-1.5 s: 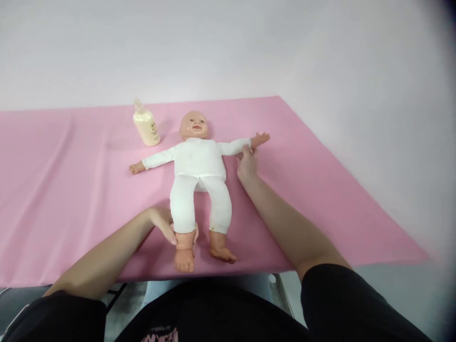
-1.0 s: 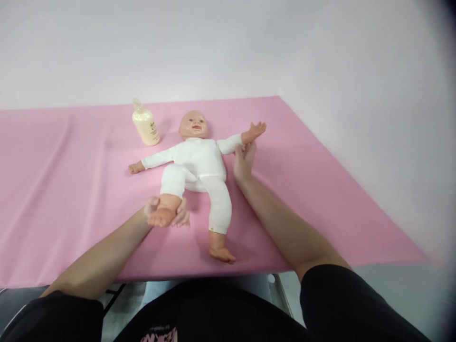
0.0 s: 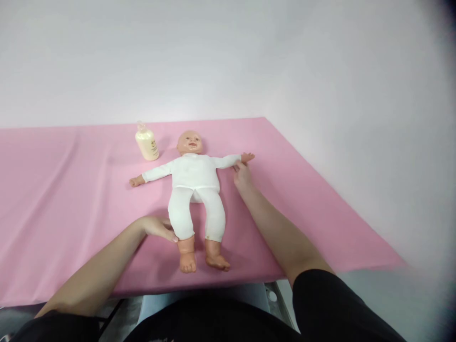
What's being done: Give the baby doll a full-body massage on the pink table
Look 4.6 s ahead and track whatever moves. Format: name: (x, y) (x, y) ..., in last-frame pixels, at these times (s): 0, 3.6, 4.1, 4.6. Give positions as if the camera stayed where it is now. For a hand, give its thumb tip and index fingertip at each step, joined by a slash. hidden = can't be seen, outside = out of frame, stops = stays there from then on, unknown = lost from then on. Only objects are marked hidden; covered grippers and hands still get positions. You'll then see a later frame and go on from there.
right hand: (236, 160)/(241, 153) (238, 156)/(241, 156) (245, 154)/(247, 160) (242, 158)/(248, 161)

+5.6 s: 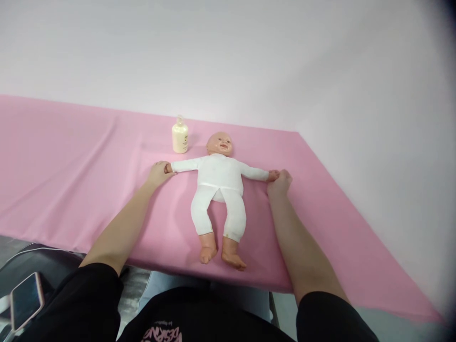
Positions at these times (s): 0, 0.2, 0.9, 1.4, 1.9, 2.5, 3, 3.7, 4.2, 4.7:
left hand: (177, 175)/(171, 168) (176, 169)/(169, 162) (176, 165)/(167, 164) (170, 170)/(169, 164) (169, 170)/(167, 165) (168, 169)/(167, 167) (169, 169)/(166, 166) (169, 167)/(167, 164) (171, 164)/(169, 164) (174, 163)/(171, 164)

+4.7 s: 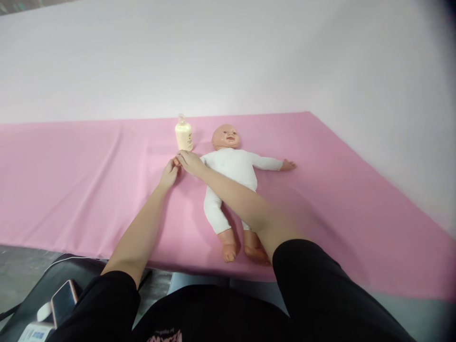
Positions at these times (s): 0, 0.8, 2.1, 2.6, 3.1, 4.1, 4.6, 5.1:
left hand: (181, 164)/(178, 165) (172, 161)/(174, 160) (234, 218)/(244, 248) (226, 237)/(241, 227) unknown
right hand: (178, 156)/(176, 160) (180, 162)/(177, 165) (237, 218)/(234, 210) (247, 240)/(230, 220) (242, 265)/(237, 256) (250, 270)/(234, 247) (265, 269)/(238, 243) (262, 270)/(238, 244)

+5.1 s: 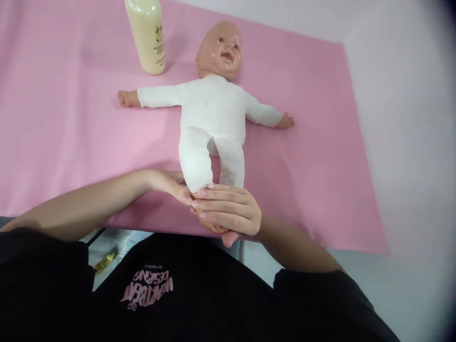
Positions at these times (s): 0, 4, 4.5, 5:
right hand: (217, 250)/(197, 217) (195, 236)/(190, 217) (192, 228)/(183, 201) (189, 234)/(184, 215)

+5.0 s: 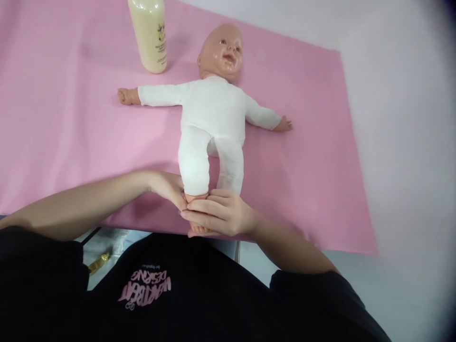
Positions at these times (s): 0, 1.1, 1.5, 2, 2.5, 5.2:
left hand: (190, 225)/(202, 222) (186, 221)/(200, 214) (190, 220)/(200, 223) (188, 219)/(200, 220) (176, 207)/(196, 197) (174, 153)/(209, 178)
right hand: (188, 234)/(183, 214) (191, 239)/(185, 219) (197, 243)/(187, 217) (199, 245)/(187, 218) (192, 235)/(181, 219) (234, 197)/(231, 191)

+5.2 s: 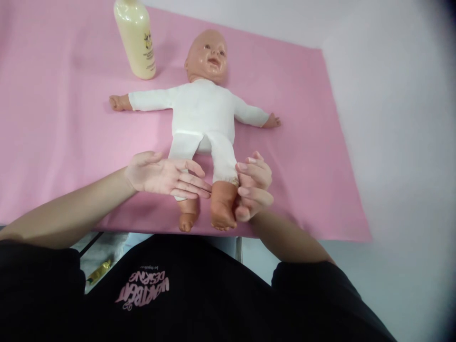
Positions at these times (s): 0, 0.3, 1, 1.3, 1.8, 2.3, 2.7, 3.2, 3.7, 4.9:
left hand: (163, 153)/(200, 175) (161, 150)/(197, 172) (170, 164)/(203, 187) (174, 170)/(207, 183) (177, 167)/(210, 169) (177, 173)/(213, 176) (177, 177)/(214, 178) (178, 179)/(213, 178) (177, 187)/(211, 179) (157, 141)/(193, 152)
right hand: (225, 192)/(222, 187) (210, 201)/(205, 194) (200, 201)/(203, 195) (203, 203)/(205, 194) (199, 211)/(208, 195) (202, 212)/(205, 203) (202, 212)/(205, 205) (198, 210)/(197, 209) (195, 229)/(195, 219) (211, 183)/(206, 190)

